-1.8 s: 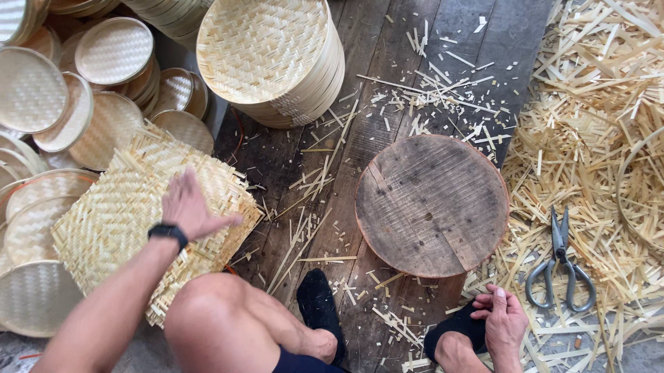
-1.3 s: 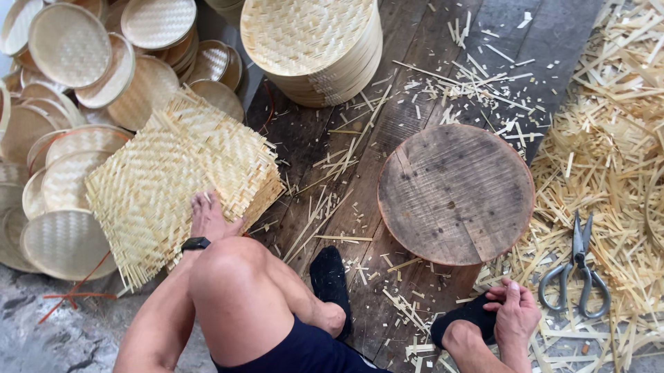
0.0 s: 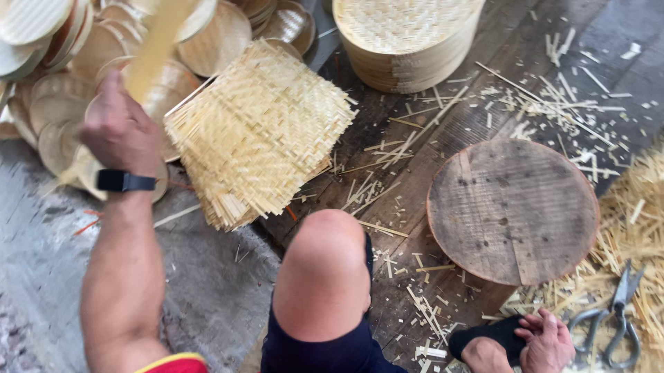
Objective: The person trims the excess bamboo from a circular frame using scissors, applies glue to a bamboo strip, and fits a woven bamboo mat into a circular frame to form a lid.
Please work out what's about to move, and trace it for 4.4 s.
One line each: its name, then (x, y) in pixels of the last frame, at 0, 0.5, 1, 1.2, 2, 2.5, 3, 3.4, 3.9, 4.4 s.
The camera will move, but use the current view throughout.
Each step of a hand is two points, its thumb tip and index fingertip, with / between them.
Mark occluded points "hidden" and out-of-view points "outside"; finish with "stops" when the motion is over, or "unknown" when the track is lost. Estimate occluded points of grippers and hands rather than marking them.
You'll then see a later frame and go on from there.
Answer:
square woven bamboo mat: (140, 73) (562, 211) (532, 222) (532, 220) (549, 226) (520, 224) (535, 236) stops
left hand: (124, 94)/(125, 74) (475, 282)/(498, 269) (435, 184)/(428, 179) (434, 185)/(428, 181) (449, 276)/(441, 273) (422, 266)/(421, 267) (435, 290)/(426, 293) (568, 248)/(581, 255) (501, 155)/(516, 169) (555, 268)/(563, 261)
right hand: (553, 308)/(541, 307) (603, 310)/(581, 299) (569, 283)/(572, 284) (568, 284)/(571, 287) (581, 295)/(586, 298) outside outside outside outside (596, 302)/(652, 298)

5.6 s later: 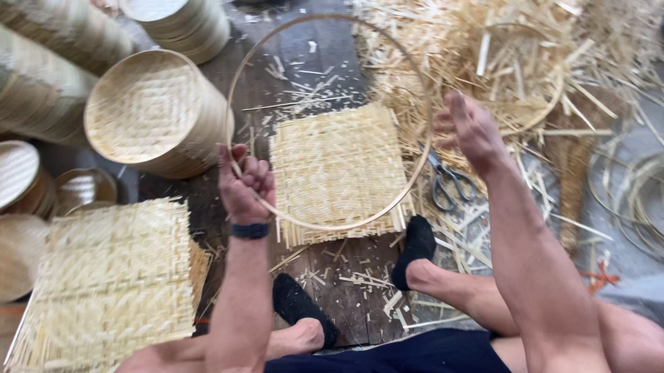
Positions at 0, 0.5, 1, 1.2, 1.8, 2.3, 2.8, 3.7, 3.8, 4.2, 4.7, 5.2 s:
bamboo hoop: (330, 121) (336, 148) (327, 142) (292, 155) (281, 166) (303, 161) (332, 151) (330, 160) (333, 162) (335, 162) stops
left hand: (219, 149)/(247, 150) (239, 133)/(253, 147) (249, 132)/(268, 144) (238, 130)/(260, 136) (230, 138)/(251, 142) (220, 152)/(238, 156) (240, 175)/(254, 179) (275, 177)/(268, 166) (278, 182)/(272, 169) (284, 186)/(278, 180) (283, 185)/(279, 181) (284, 188)/(280, 186)
right hand: (448, 96)/(435, 98) (443, 111)/(421, 118) (418, 139)/(419, 139) (359, 177)/(359, 166) (328, 189)/(333, 192) (394, 137)/(402, 128) (432, 132)/(413, 139) (393, 155)/(397, 155) (392, 157)/(396, 156) (393, 163)/(395, 159) (393, 162)/(397, 158) (392, 166)/(395, 164)

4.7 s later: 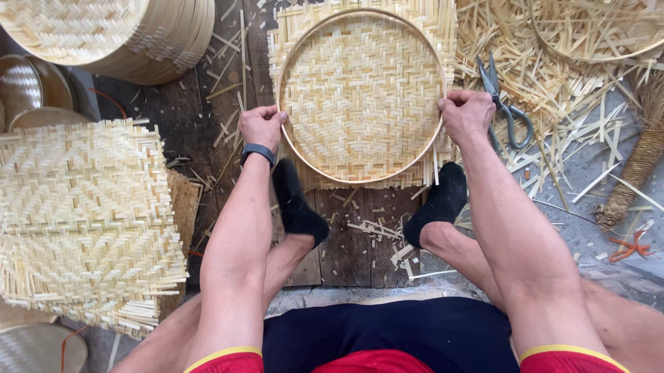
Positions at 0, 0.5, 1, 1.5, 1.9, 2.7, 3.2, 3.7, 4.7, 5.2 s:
square woven bamboo mat: (361, 93) (361, 93) (361, 93) (363, 90) (356, 101) (351, 118) (354, 125) (352, 130) (347, 101) (343, 116)
bamboo hoop: (361, 96) (360, 97) (357, 86) (360, 95) (356, 99) (352, 117) (354, 123) (354, 129) (347, 101) (343, 117)
left hand: (283, 114)/(277, 107) (285, 116)/(278, 111) (280, 104)/(271, 95) (345, 13)/(343, 14) (344, 12)/(340, 22) (348, 14)/(330, 38) (348, 18)/(335, 50) (281, 43)/(274, 44) (251, 99)/(254, 112) (265, 108)/(265, 113)
right hand: (443, 100)/(449, 94) (438, 103)/(442, 98) (397, 116)/(414, 82) (341, 180)/(335, 147) (361, 21)/(366, 10) (412, 35)/(412, 74) (400, 28)/(398, 64) (288, 35)/(304, 46) (541, 96)/(557, 87) (424, 128)/(433, 128)

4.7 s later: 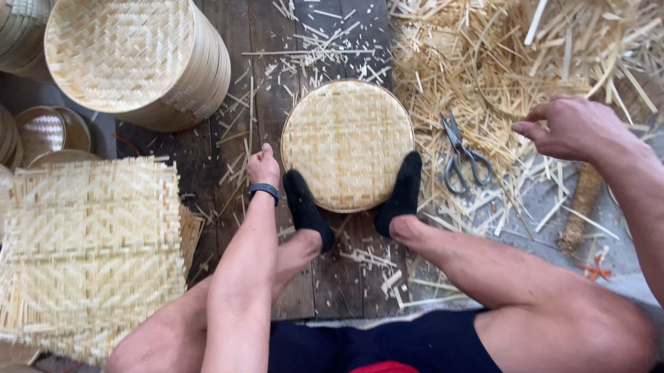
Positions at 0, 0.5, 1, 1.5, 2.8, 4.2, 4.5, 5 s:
square woven bamboo mat: (348, 146) (345, 158) (329, 156) (355, 172) (357, 179) (351, 183) (350, 184) (348, 188)
round wooden board with two cleats: hidden hidden (339, 123) (359, 167) (362, 174) (356, 177) (356, 179) (353, 184)
bamboo hoop: (348, 146) (344, 159) (333, 161) (355, 172) (357, 179) (351, 183) (351, 184) (349, 188)
large metal scissors: (460, 152) (460, 152) (460, 152) (460, 152) (459, 165) (429, 163) stops
left hand: (265, 144)/(266, 156) (277, 151)/(276, 155) (231, 129)/(258, 123) (323, 162)/(288, 153) (390, 186)/(376, 148) (376, 212)/(389, 176) (366, 216)/(388, 185) (356, 224)/(381, 202)
right hand: (503, 132)/(516, 127) (415, 164)/(422, 165) (454, 115)/(431, 120) (404, 156)/(422, 127) (459, 197)/(478, 182) (435, 168)/(449, 165) stops

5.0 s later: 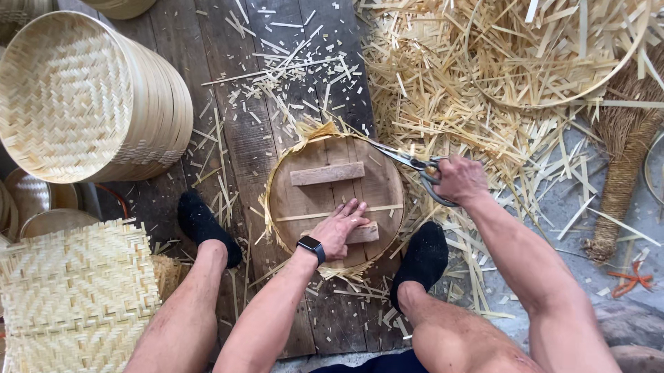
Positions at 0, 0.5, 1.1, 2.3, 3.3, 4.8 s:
left hand: (341, 246)/(368, 220) (353, 245)/(353, 208) (373, 187)/(315, 179) (372, 231)/(347, 172) (352, 237)/(364, 193) (333, 251)/(359, 230)

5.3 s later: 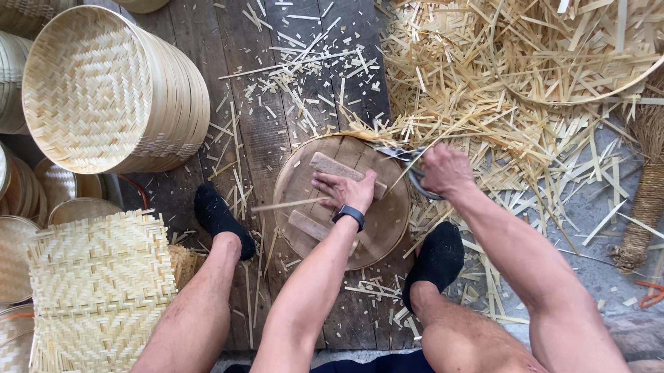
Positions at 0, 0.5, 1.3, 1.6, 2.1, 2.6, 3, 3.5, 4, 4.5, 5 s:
round wooden board with two cleats: (341, 202) (339, 202) (331, 197) (331, 197) (338, 197) (338, 193) (336, 199) (335, 212) (341, 208) (345, 191) (349, 184)
bamboo hoop: (341, 202) (339, 202) (331, 197) (331, 197) (338, 197) (338, 193) (336, 199) (335, 212) (341, 208) (345, 191) (349, 184)
large metal scissors: (410, 159) (411, 162) (482, 156) (474, 159) stops
left hand: (373, 173)/(313, 173) (385, 195)/(327, 169) (392, 201)/(410, 182) (404, 207)/(418, 194) (385, 143)/(387, 133) (369, 142)/(358, 141) (291, 157)/(285, 165) (284, 180)/(276, 182) (287, 222)/(286, 225) (311, 236)/(307, 237) (333, 243)/(329, 241)
right hand: (427, 166)/(439, 161) (429, 171)/(440, 167) (474, 179)/(505, 170) (414, 186)/(416, 176) (401, 182)/(407, 182) (398, 183)/(405, 185) (401, 206)/(409, 203) (406, 211)/(412, 210) (414, 207)/(418, 206) (420, 197)/(422, 199) (416, 205)/(420, 206)

